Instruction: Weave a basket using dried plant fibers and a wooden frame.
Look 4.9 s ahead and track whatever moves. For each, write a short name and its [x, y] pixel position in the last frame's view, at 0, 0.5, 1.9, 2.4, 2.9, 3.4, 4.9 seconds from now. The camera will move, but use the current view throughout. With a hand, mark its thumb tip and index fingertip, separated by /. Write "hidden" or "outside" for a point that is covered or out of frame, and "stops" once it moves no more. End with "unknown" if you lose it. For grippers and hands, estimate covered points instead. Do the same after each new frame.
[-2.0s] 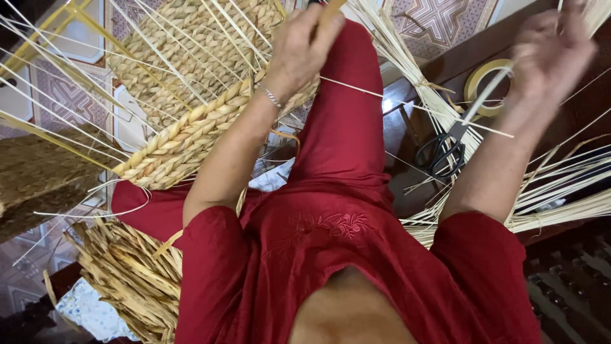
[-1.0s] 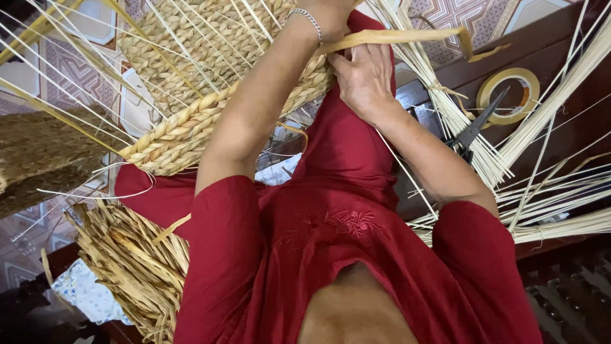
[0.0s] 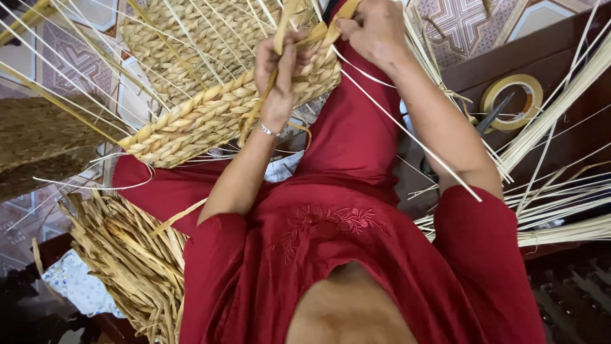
long dried plant fiber strand: [346, 11] [326, 65] [322, 166] [298, 166] [316, 173] [319, 168] [259, 116]
long dried plant fiber strand: [283, 29] [263, 37] [301, 38] [222, 43] [207, 34] [230, 56] [205, 110]
left hand: [290, 45]/[293, 41] [323, 130]/[320, 121] [321, 56]/[323, 42] [210, 45]/[183, 24] [312, 43]/[301, 19] [312, 26]/[307, 5] [297, 38]/[289, 29]
right hand: [339, 21]/[343, 19] [336, 25]/[339, 12] [332, 14]/[336, 9] [333, 18]/[336, 10] [320, 33]/[318, 20] [328, 40]/[338, 32] [327, 36]/[321, 27]

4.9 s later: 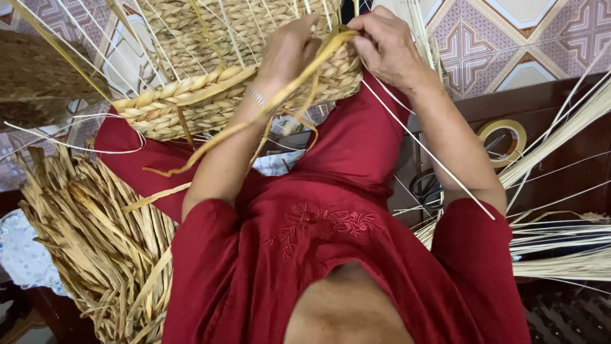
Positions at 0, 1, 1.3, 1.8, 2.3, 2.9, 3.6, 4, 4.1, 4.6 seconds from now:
partly woven basket on a frame: [227, 55] [228, 59] [232, 62] [234, 59] [236, 59] [235, 62] [232, 60] [237, 63] [235, 63] [231, 69]
long dried plant fiber strand: [272, 103] [313, 91] [320, 92] [317, 89] [319, 86] [313, 79] [267, 36] [261, 48] [255, 55] [293, 37]
long dried plant fiber strand: [218, 86] [227, 41] [238, 63] [281, 76] [289, 85] [245, 69] [224, 90] [245, 81] [301, 55] [287, 117]
left hand: [325, 34]/[319, 24] [295, 56]/[292, 30] [295, 85]/[295, 79] [263, 93]/[257, 92] [260, 113]/[259, 108] [290, 106]/[286, 84] [314, 39]/[312, 25] [298, 36]/[309, 39] [285, 47]/[310, 55] [270, 47]/[266, 12]
right hand: [355, 38]/[352, 28] [336, 49]/[337, 44] [344, 28]/[342, 31] [353, 26]/[347, 17] outside/[364, 8] [338, 45]/[333, 36] [345, 39]/[343, 33] [340, 31]/[337, 26] [336, 32]/[333, 23] [329, 48]/[327, 47]

